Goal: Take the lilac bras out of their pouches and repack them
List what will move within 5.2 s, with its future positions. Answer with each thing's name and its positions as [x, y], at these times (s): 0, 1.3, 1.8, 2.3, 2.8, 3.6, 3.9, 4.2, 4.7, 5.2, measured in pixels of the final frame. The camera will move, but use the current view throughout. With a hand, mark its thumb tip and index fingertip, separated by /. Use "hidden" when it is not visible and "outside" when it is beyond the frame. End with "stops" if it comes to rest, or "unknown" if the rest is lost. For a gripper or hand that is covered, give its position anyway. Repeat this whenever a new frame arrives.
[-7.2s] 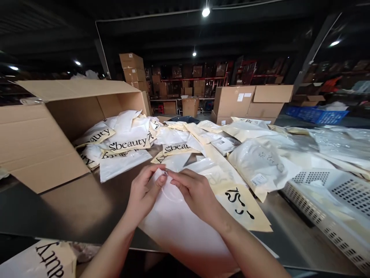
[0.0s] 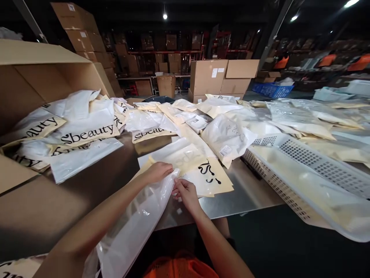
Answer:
white and cream zip pouch with barcode label: [138, 216] [158, 182] [149, 193] [146, 204] [142, 198] [139, 204] [143, 205] [150, 208] stops
left hand: [173, 170]/[169, 175] [170, 206]/[167, 206] [158, 206]/[157, 209] [135, 184]/[133, 191] [112, 196]/[106, 206] [105, 212]/[104, 218] [132, 247]/[132, 254] [175, 272]/outside [191, 216]/[196, 234] [186, 216]/[194, 234]

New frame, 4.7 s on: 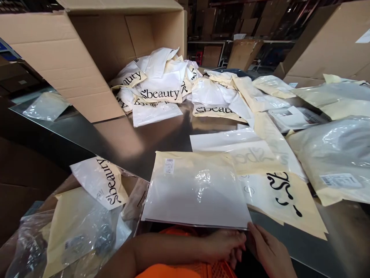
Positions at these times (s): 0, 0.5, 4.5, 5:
white and cream zip pouch with barcode label: [195, 189] [195, 189] [184, 193] [178, 191]
black marker pen: hidden hidden [312, 277] [234, 214]
left hand: [247, 230]/[242, 248] [242, 227]/[240, 246] [222, 265]/[209, 270] [222, 224]/[223, 212]
right hand: [248, 222]/[248, 236] [241, 229]/[243, 250] [315, 247]/outside [243, 210]/[242, 231]

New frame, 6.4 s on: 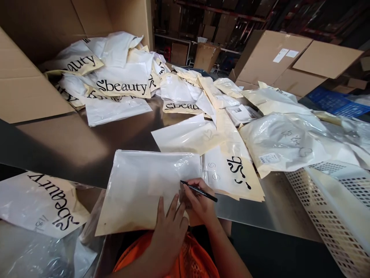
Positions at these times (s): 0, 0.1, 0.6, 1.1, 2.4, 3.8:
right hand: [186, 185]/[189, 185] [187, 185]/[188, 186] [187, 186]/[189, 186] [188, 187]/[190, 188] [187, 188]/[189, 189] [194, 188]/[195, 188]

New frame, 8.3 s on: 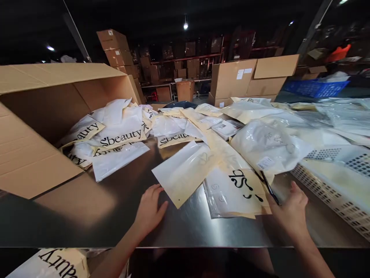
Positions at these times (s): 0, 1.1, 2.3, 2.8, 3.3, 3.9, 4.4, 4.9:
flat empty sbeauty pouch: [186, 170] [194, 173] [236, 181] stops
white and cream sbeauty pouch: [173, 132] [173, 132] [173, 132] [168, 147] [129, 196] [159, 197] [151, 213] [150, 214]
left hand: [165, 201]/[165, 190] [207, 210]/[208, 190] [181, 144]/[182, 146] [153, 145]/[154, 147] [143, 181]/[136, 175] [129, 234]/[124, 253] [133, 264]/outside [106, 257]/[98, 274]
right hand: [267, 188]/[288, 180] [263, 216]/[263, 214] unknown

